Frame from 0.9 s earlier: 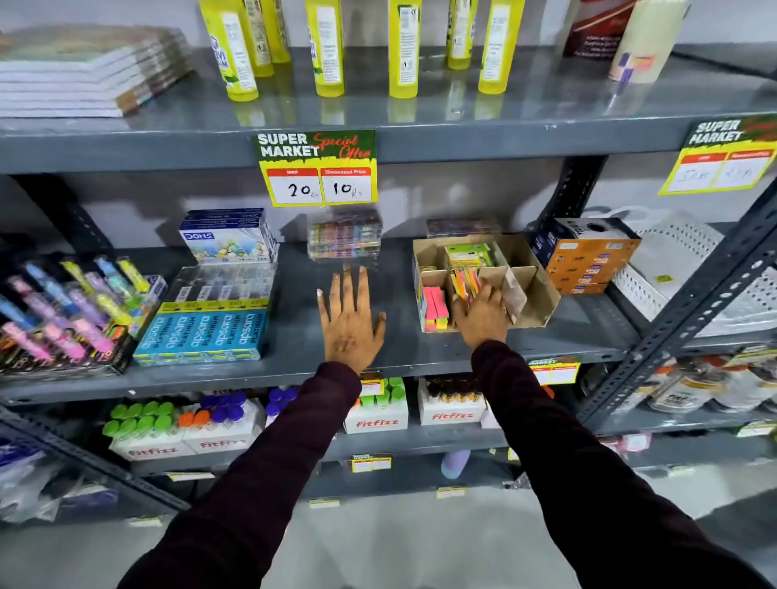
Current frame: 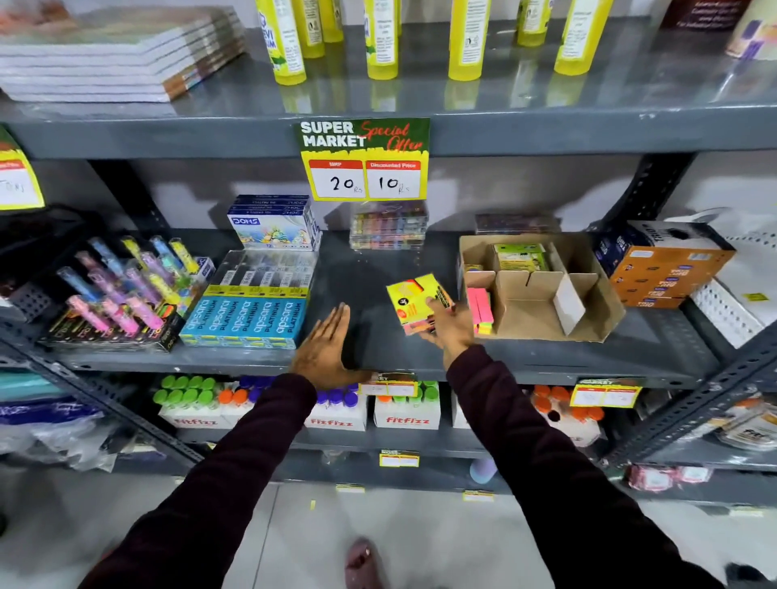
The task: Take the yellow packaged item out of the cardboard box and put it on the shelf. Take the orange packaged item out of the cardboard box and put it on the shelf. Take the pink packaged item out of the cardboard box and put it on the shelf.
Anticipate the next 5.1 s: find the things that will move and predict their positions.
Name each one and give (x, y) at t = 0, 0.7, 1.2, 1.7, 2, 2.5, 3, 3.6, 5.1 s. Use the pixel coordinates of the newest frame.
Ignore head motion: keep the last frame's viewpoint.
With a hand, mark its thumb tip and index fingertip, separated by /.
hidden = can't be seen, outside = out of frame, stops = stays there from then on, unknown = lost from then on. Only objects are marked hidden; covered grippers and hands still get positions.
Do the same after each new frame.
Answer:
yellow sticky note pack: (416, 301) (411, 303) (361, 277) (364, 281) (364, 281) (364, 281) (364, 281) (364, 281) hidden
orange sticky note pack: hidden hidden (431, 309) (421, 307) (415, 304) (417, 272) stops
pink sticky note pack: hidden hidden hidden hidden hidden (422, 321) (418, 315) (377, 318) (381, 330)
left hand: (372, 375)/(343, 307) (358, 383)/(344, 321) (357, 368)/(335, 314) (359, 375)/(335, 313) (360, 380)/(335, 314) (360, 375)/(336, 315) (361, 376)/(334, 312) (357, 377)/(334, 314) (357, 381)/(336, 318)
right hand: (426, 300)/(431, 307) (399, 318)/(436, 286) (351, 289)/(375, 265) (386, 304)/(420, 277) (403, 312)/(428, 278) (405, 276)/(426, 258) (396, 322)/(422, 296) (359, 332)/(375, 308) (404, 317)/(434, 292)

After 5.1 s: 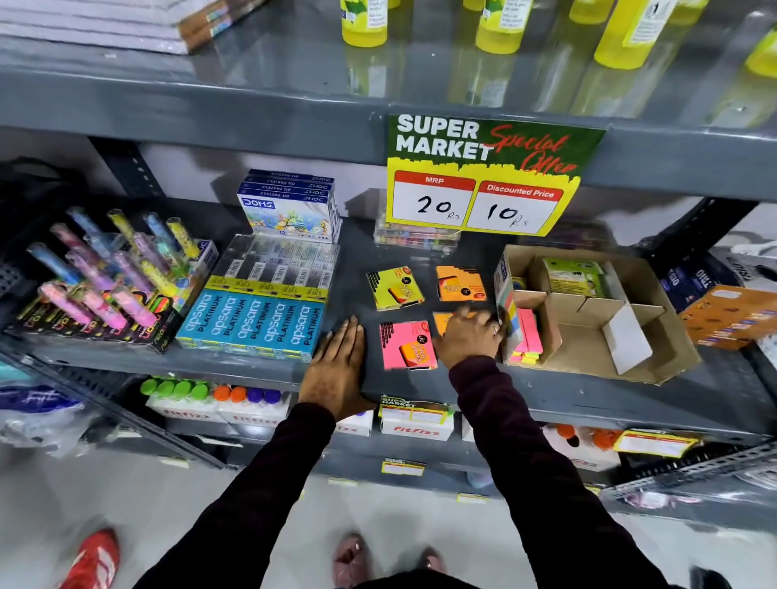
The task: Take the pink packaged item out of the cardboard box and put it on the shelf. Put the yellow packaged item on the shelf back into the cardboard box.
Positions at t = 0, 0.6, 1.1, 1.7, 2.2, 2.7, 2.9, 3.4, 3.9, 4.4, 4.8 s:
yellow sticky note pack: (395, 288) (395, 288) (395, 288) (395, 288) (395, 288) (395, 288) (395, 288) (395, 288) (395, 289) (588, 320) (576, 337)
orange sticky note pack: (449, 323) (456, 283) stops
pink sticky note pack: hidden (450, 343) (446, 336) (433, 318) (395, 337) (588, 318) (575, 327) (573, 346) (573, 346) hidden hidden
right hand: (437, 334)/(473, 308) (427, 306)/(476, 278) (438, 336)/(476, 308) (413, 329)/(454, 306) (375, 357)/(415, 319) (556, 328)/(603, 324) (556, 332)/(576, 329) (461, 281)/(473, 268) (382, 308)/(416, 277) (564, 331)/(614, 323) (562, 344)/(583, 331)

